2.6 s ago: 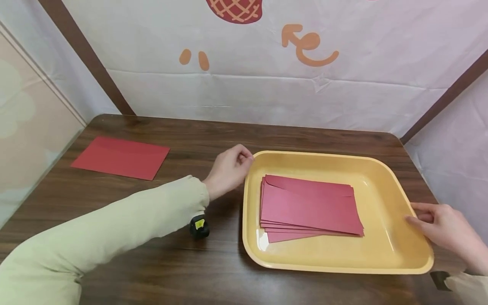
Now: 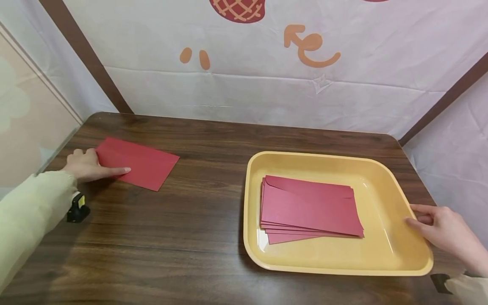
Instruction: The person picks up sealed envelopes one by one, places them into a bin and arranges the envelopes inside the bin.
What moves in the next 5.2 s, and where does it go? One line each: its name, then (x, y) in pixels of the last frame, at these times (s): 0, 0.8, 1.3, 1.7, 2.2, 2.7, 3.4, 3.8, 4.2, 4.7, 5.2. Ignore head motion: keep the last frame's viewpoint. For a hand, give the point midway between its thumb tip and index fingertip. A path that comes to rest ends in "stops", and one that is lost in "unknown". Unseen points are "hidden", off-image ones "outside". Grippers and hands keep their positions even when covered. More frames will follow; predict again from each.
red envelope: (135, 164) (162, 178) (180, 182) (188, 184) (191, 174) (213, 175) (277, 187) (300, 198) (307, 200) (311, 207) (310, 207)
left hand: (100, 164) (124, 174) (135, 185) (140, 180) (138, 174) (161, 176) (228, 181) (250, 182) (261, 178) (261, 187) (260, 189)

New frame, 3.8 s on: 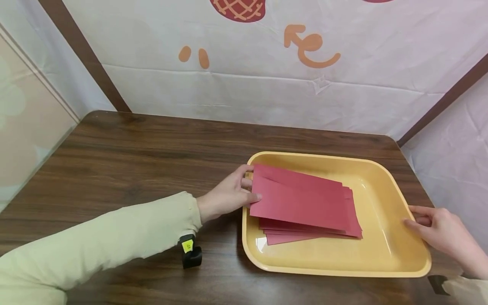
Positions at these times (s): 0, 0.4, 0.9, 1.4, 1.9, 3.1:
red envelope: (299, 198) (306, 200) (310, 207) stops
left hand: (249, 183) (260, 178) (260, 187) (259, 189) (262, 188) (208, 161)

